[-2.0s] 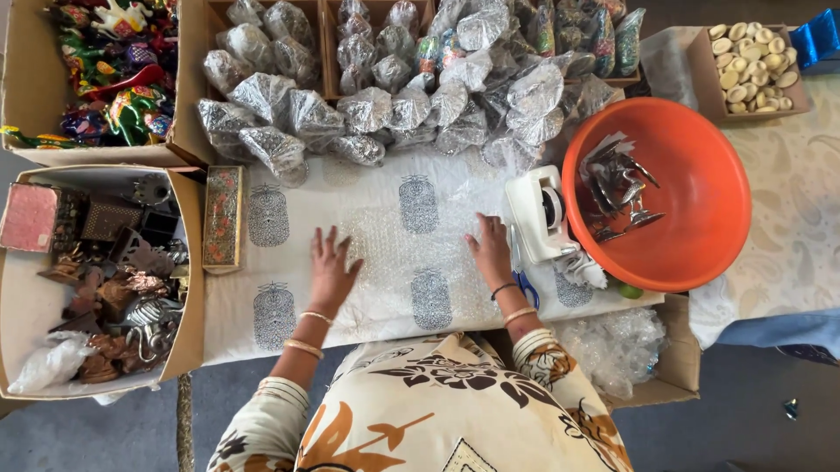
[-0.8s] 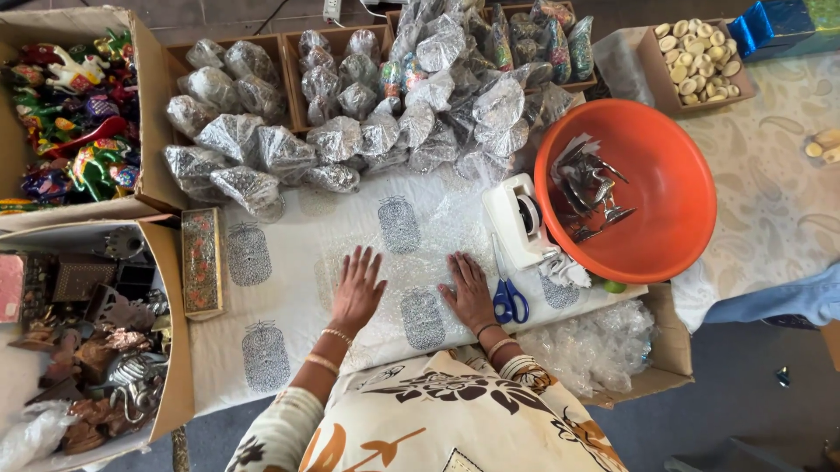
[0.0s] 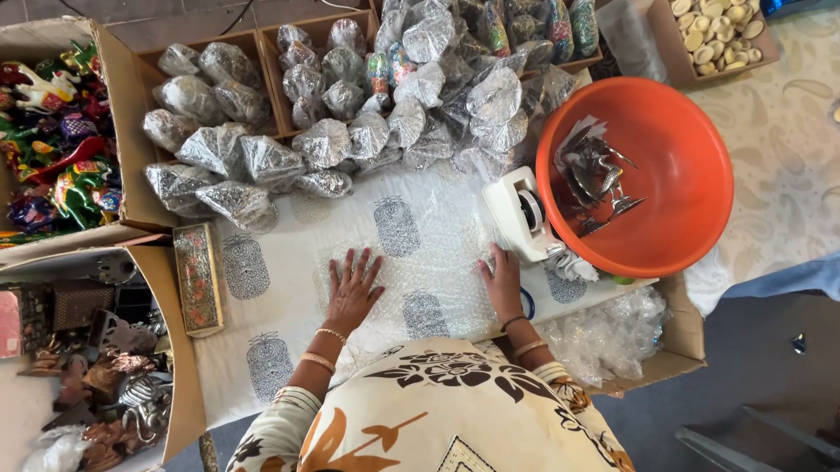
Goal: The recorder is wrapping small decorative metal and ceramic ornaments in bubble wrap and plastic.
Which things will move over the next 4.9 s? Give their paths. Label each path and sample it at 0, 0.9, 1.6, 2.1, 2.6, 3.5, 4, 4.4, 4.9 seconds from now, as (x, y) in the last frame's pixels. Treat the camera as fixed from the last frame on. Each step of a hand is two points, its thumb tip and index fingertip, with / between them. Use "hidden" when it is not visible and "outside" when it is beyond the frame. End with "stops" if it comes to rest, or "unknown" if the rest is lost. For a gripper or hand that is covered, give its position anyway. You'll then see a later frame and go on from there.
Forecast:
clear bubble wrap sheet: (413, 275) (409, 270) (405, 272) (401, 267) stops
silver scalloped metal ornament: (604, 186) (604, 186) (604, 186) (604, 186) (604, 186) (597, 179) (615, 222) (412, 266) (403, 263)
left hand: (385, 286)/(380, 255) (384, 284)/(379, 255) (410, 298)/(408, 265) (408, 294)/(407, 263) (401, 296)/(398, 261) (407, 295)/(406, 267) (406, 271)/(412, 259) (386, 261)/(398, 255) (381, 270)/(370, 243)
right hand: (478, 263)/(489, 246) (482, 254)/(485, 252) (479, 257)/(484, 255) (475, 273)/(480, 260) (494, 280)/(503, 270) (610, 204)/(634, 194) (610, 226)/(625, 226) (440, 301)/(451, 271) (541, 271)/(562, 255)

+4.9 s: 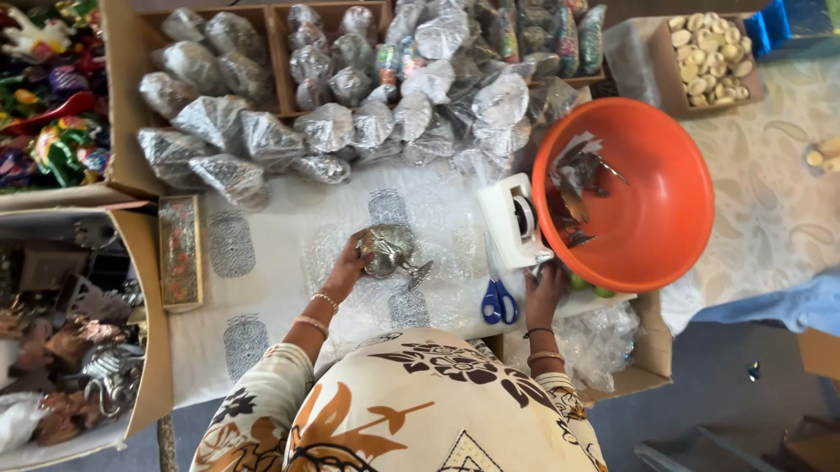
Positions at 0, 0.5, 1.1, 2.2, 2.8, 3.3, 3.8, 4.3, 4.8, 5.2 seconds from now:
white wiping cloth: (543, 271) (448, 257) (424, 253) (435, 266) (433, 253) (395, 277) (405, 281) (363, 275) (336, 278) (352, 273)
left hand: (371, 256)/(362, 228) (367, 251)/(368, 232) (365, 252)/(367, 235) (368, 250)/(372, 238) (379, 253)/(369, 230) (389, 276)/(391, 250) (392, 274)/(400, 252) (346, 254)/(350, 250) (313, 265)/(313, 255) (330, 262)/(329, 250)
right hand: (528, 271)/(550, 258) (452, 264)/(453, 252) (428, 256)/(424, 253) (450, 261)/(443, 247) (438, 261)/(442, 247) (417, 281)/(416, 268) (421, 284)/(420, 274) (498, 261)/(490, 269) (559, 326)/(562, 324) (586, 325)/(595, 325)

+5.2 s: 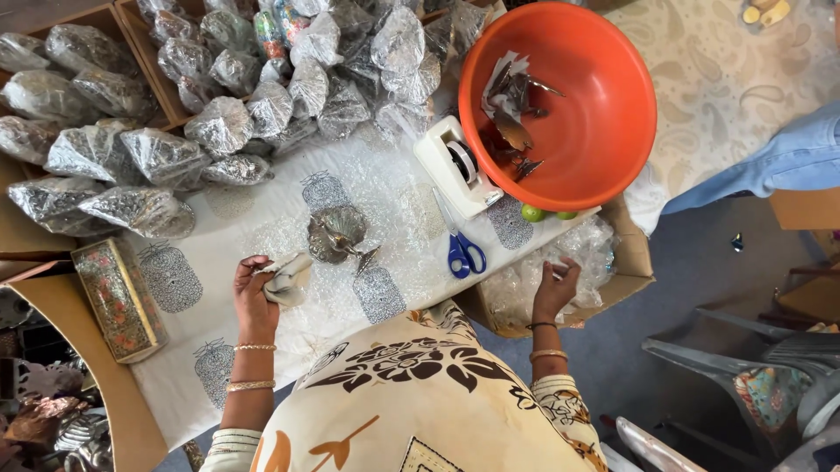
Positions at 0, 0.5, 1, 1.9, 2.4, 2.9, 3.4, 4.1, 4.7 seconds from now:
white wiping cloth: (287, 278) (368, 289) (343, 231) (372, 267) (310, 233) (326, 238) (321, 255) (285, 250) (344, 237)
left hand: (267, 272)/(261, 260) (354, 283)/(356, 268) (339, 275)/(309, 237) (331, 269)/(313, 239) (329, 268)/(313, 245) (330, 272)/(316, 255) (307, 247)/(316, 231) (311, 261)/(329, 250) (306, 257)/(317, 249)
right hand: (546, 261)/(555, 259) (383, 285)/(378, 248) (352, 242)/(334, 232) (375, 277)/(367, 273) (317, 239)/(324, 236) (326, 235)/(332, 233) (339, 270)/(326, 258) (311, 257)/(299, 245) (358, 267)/(350, 258)

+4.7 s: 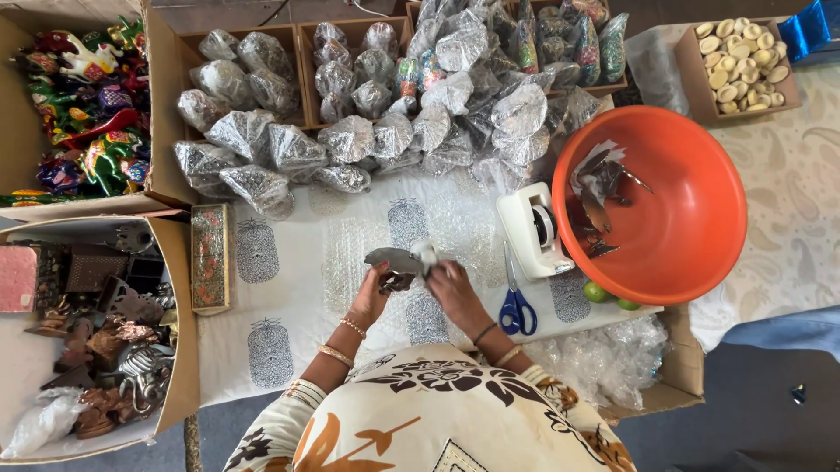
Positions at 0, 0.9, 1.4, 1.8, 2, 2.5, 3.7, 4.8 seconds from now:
clear bubble wrap sheet: (409, 252) (409, 252) (395, 261) (385, 262) (386, 261) (381, 261) (374, 260) (373, 251)
silver scalloped metal ornament: (395, 265) (425, 282) (461, 248) (406, 246) (401, 251) (402, 253) (396, 248) (403, 251)
white wiping cloth: (425, 256) (529, 285) stops
left hand: (381, 264)/(390, 260) (400, 283)/(408, 282) (380, 295)/(376, 260) (380, 299)/(369, 250) (381, 298)/(363, 247) (380, 301)/(365, 256) (336, 275)/(324, 267) (405, 284)/(402, 266)
right hand: (427, 287)/(422, 277) (449, 297)/(452, 274) (473, 272)/(474, 254) (424, 264)/(430, 243) (420, 266)/(425, 242) (425, 254)/(426, 233) (419, 250)/(422, 231) (422, 267)/(420, 245)

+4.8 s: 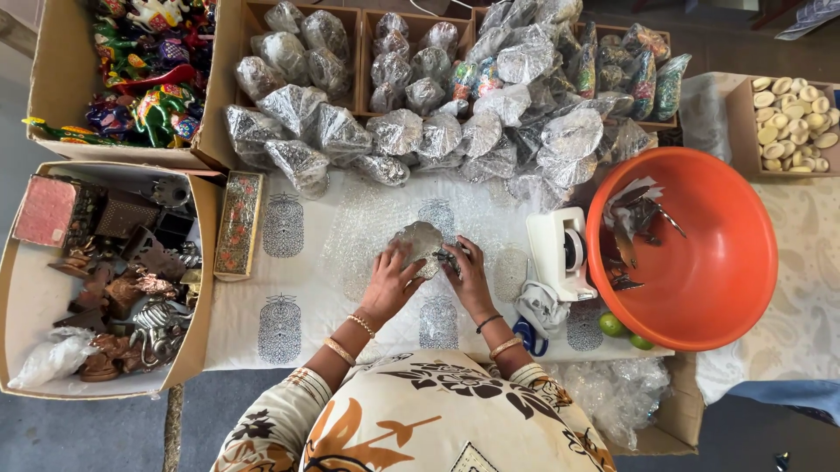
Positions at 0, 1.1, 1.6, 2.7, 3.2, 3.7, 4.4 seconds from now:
clear bubble wrap sheet: (400, 243) (398, 241) (425, 234) (428, 249) (434, 241) (426, 247) (440, 250)
silver scalloped metal ornament: (423, 248) (418, 247) (421, 245) (429, 252) (451, 233) (448, 216) (448, 216)
blue-handled scissors: (529, 334) (529, 334) (529, 334) (529, 334) (529, 334) (533, 326) (499, 356)
left hand: (425, 280)/(424, 262) (346, 247)/(331, 233) (422, 268)/(426, 257) (362, 255)/(365, 248) (376, 284)/(363, 260) (382, 294)/(383, 269) (405, 300)/(406, 268)
right hand: (442, 266)/(444, 245) (416, 281)/(412, 261) (421, 282)/(420, 265) (461, 264)/(470, 241) (492, 251)/(498, 234) (532, 334)/(544, 323) (497, 372)/(498, 344)

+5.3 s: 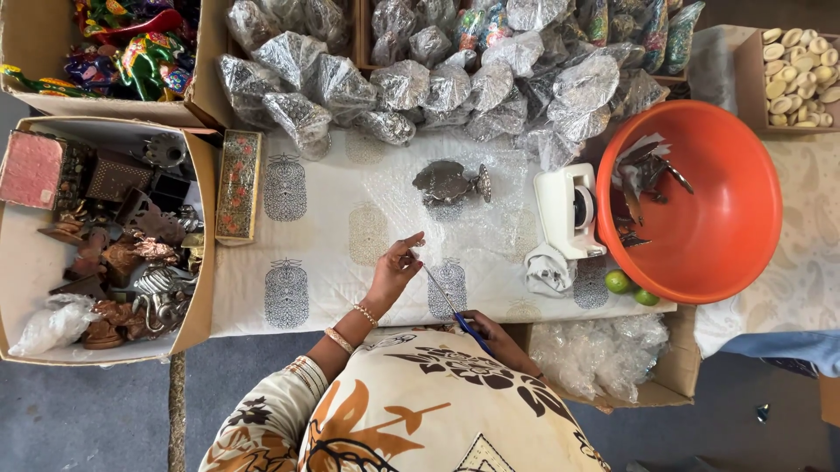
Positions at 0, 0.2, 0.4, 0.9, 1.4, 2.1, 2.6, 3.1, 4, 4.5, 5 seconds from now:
left hand: (422, 265)/(425, 238) (424, 266)/(424, 239) (425, 267)/(425, 241) (424, 270)/(422, 236) (425, 270)/(421, 233) (421, 266)/(416, 229) stops
right hand: (464, 336)/(457, 317) (463, 336)/(456, 315) (462, 335)/(456, 314) (457, 330)/(453, 310) (453, 324)/(449, 307) (456, 326)/(450, 311) (452, 322)/(449, 307) stops

